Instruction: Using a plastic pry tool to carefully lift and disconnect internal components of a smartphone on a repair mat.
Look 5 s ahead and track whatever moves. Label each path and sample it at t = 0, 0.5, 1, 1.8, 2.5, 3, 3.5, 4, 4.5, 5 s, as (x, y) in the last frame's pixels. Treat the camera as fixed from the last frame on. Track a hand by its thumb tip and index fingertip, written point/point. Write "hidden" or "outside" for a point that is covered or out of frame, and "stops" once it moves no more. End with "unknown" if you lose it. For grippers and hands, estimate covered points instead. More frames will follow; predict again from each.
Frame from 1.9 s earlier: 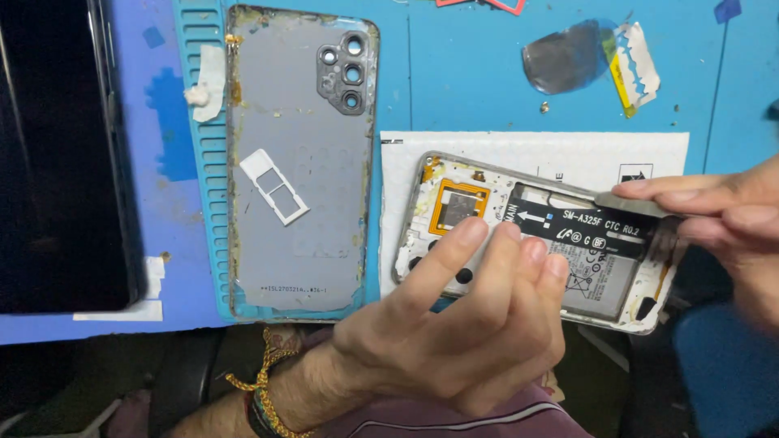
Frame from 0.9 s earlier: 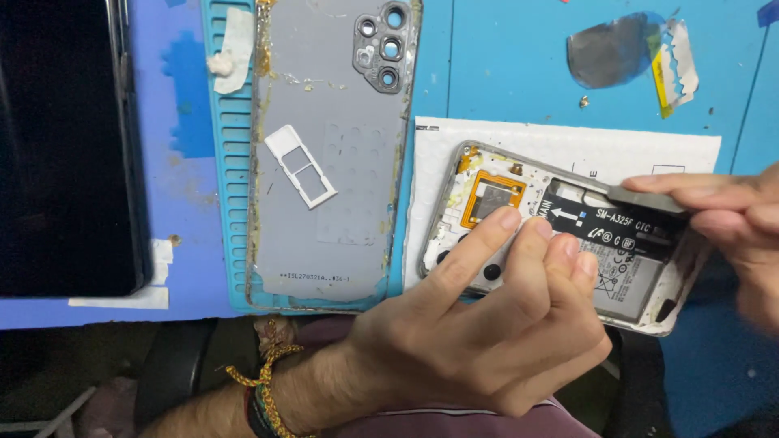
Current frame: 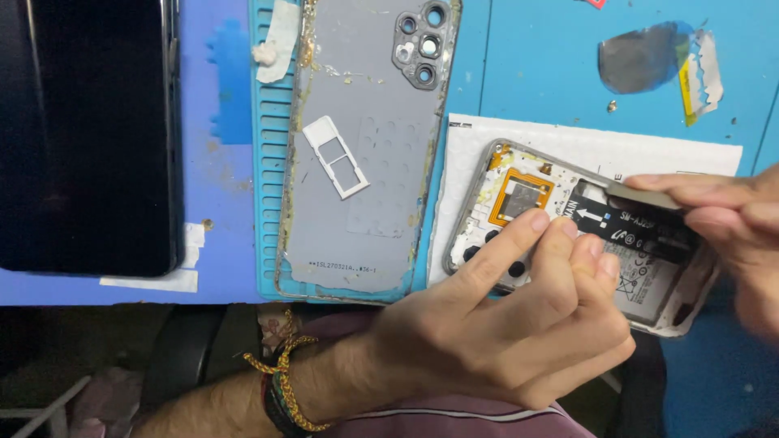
flat gray pry tool: (640, 196) (694, 216) (606, 192) (586, 166) (606, 174) (615, 151) (611, 173) (614, 171) (625, 177) (631, 173)
left hand: (614, 264)/(581, 286) (613, 266)/(578, 283) (608, 260)/(576, 281) (588, 291)/(568, 294) (591, 310)/(578, 299) (607, 271)/(576, 291) (600, 261)/(574, 282) (596, 260)/(570, 287) (595, 263)/(576, 290) (603, 269)/(594, 284)
right hand: (716, 215)/(734, 215) (737, 244)/(697, 206) (657, 213)/(642, 205) (634, 182)/(606, 179) (650, 178)/(642, 174) (675, 150)/(658, 142) (675, 174)/(655, 165) (689, 185)/(671, 174) (696, 185)/(681, 183) (694, 184)/(681, 177)

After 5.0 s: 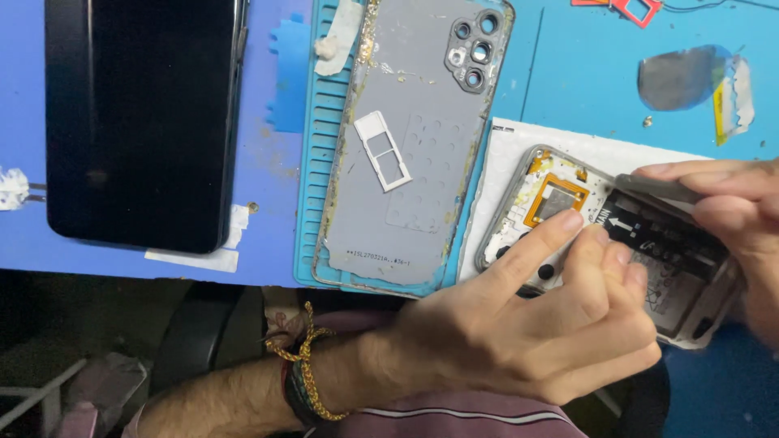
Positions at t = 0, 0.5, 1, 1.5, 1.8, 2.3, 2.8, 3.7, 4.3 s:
flat gray pry tool: (649, 186) (619, 180) (661, 167) (624, 195) (628, 189) (624, 222) (665, 188) (615, 171) (608, 170)
left hand: (630, 270)/(619, 286) (629, 269)/(610, 293) (644, 283)/(604, 300) (644, 282)/(607, 293) (642, 282)/(610, 290) (641, 284)/(624, 271) (641, 281)/(618, 276) (645, 290)/(616, 262) (638, 289)/(621, 259)
right hand: (711, 200)/(698, 194) (659, 194)/(616, 183) (725, 183)/(710, 178) (686, 201)/(644, 197) (672, 203)/(643, 191) (686, 263)/(635, 208) (729, 201)/(712, 195) (656, 178)/(628, 190) (644, 176)/(609, 176)

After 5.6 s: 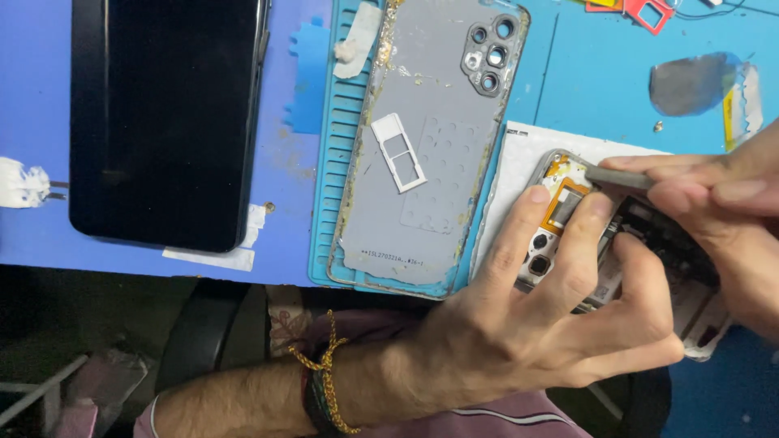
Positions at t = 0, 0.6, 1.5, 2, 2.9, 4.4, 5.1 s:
flat gray pry tool: (618, 178) (640, 186) (618, 179) (616, 176) (613, 171) (609, 170) (619, 179)
left hand: (652, 287)/(632, 266) (655, 285)/(638, 266) (653, 286)/(637, 267) (647, 283)/(645, 268) (651, 284)/(645, 268) (655, 290)/(643, 267) (668, 296)/(645, 270)
right hand: (659, 185)/(616, 182) (672, 192)/(613, 244) (663, 181)/(625, 191) (662, 182)/(619, 183) (651, 179)/(631, 193) (649, 174)/(608, 171) (649, 184)/(605, 176)

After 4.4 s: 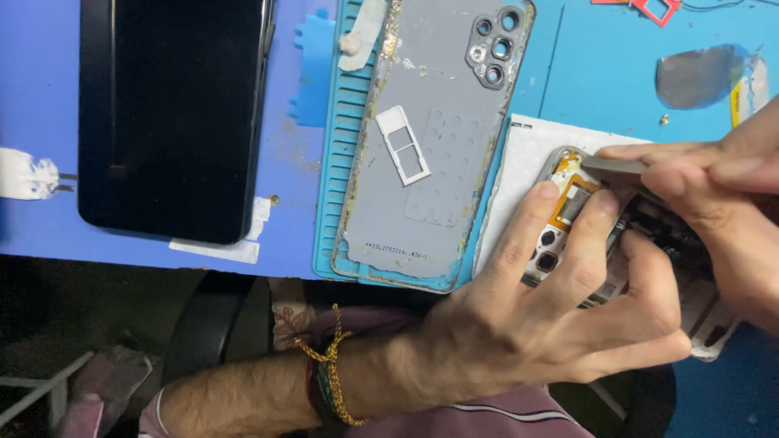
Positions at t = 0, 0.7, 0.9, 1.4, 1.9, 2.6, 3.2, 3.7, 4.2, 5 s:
opened smartphone with exposed internals: (632, 251) (635, 249) (636, 251) (637, 253) (635, 253) (635, 251) (628, 249) (637, 253) (642, 264) (655, 271)
flat gray pry tool: (613, 165) (623, 175) (624, 178) (618, 178) (616, 174) (615, 173) (610, 176) hidden hidden outside
left hand: (658, 283)/(646, 261) (672, 289)/(649, 263) (669, 291)/(645, 268) (666, 287)/(649, 268) (662, 286)/(649, 268) (668, 287)/(645, 269) (655, 279)/(643, 262) (655, 284)/(640, 267) (644, 285)/(642, 273) (668, 281)/(653, 287)
right hand: (655, 169)/(613, 166) (654, 179)/(610, 172) (663, 184)/(585, 195) (658, 187)/(622, 185) (653, 179)/(615, 180) (655, 176)/(616, 170) (645, 175)/(607, 169) (707, 146)/(655, 164) unknown

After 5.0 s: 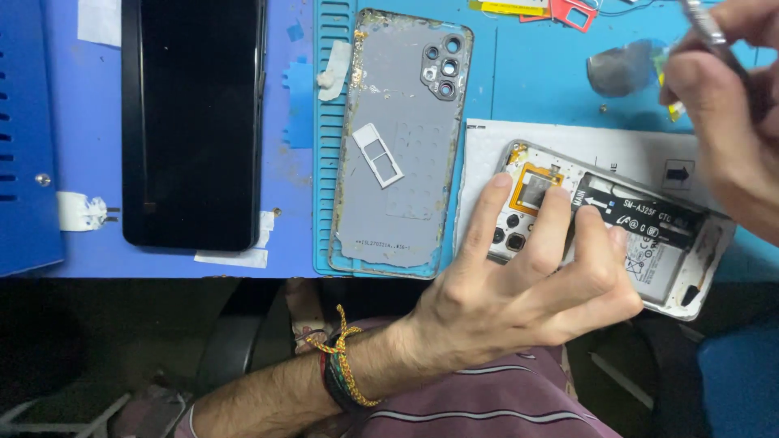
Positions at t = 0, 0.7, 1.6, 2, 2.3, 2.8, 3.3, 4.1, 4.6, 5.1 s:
flat gray pry tool: (710, 33) hidden (609, 209) (607, 195) (609, 195) (607, 206) (603, 196) (598, 204) (599, 192) (616, 175)
left hand: (619, 237)/(600, 241) (615, 242)/(612, 232) (612, 241)/(593, 253) (608, 259)/(592, 260) (608, 251)/(593, 256) (603, 255)/(596, 253) (600, 260)/(594, 254) (606, 259)/(596, 256) (611, 255)/(599, 257) (624, 243)/(605, 253)
right hand: (674, 66)/(675, 66) (735, 122)/(716, 144) (657, 254)/(672, 251) (642, 227)/(644, 218) (641, 224)/(635, 207) (640, 230)/(633, 213) (634, 226)/(627, 203) (631, 254)/(620, 231) (635, 226)/(627, 211) (672, 194)/(652, 185)

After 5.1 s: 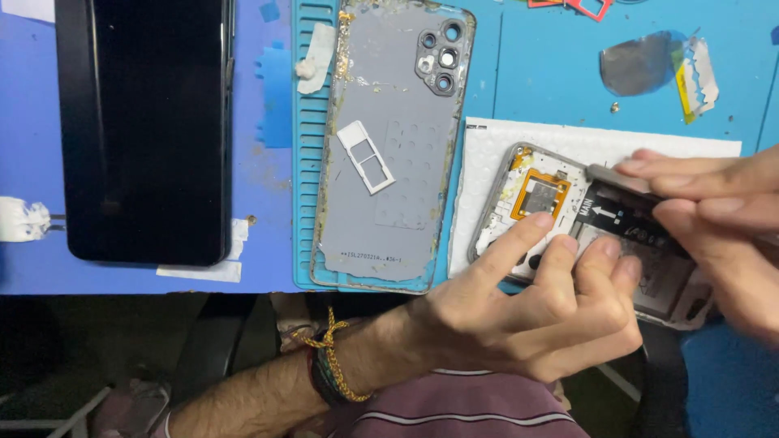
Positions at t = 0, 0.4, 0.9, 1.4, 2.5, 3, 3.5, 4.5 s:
opened smartphone with exposed internals: (602, 236) (597, 229) (591, 225) (590, 226) (580, 229) (588, 232) (606, 246) (575, 290)
flat gray pry tool: (617, 180) (631, 192) (632, 197) hidden (586, 167) (651, 150) (716, 133) (636, 245)
left hand: (634, 267)/(612, 276) (628, 258)/(599, 274) (613, 253)/(593, 269) (612, 247)/(583, 272) (590, 275)/(575, 284) (615, 272)/(605, 269) (722, 306)/(703, 287) (605, 317)/(603, 316)
right hand: (675, 203)/(653, 192) (696, 212)/(699, 204) (693, 228)/(689, 205) unknown

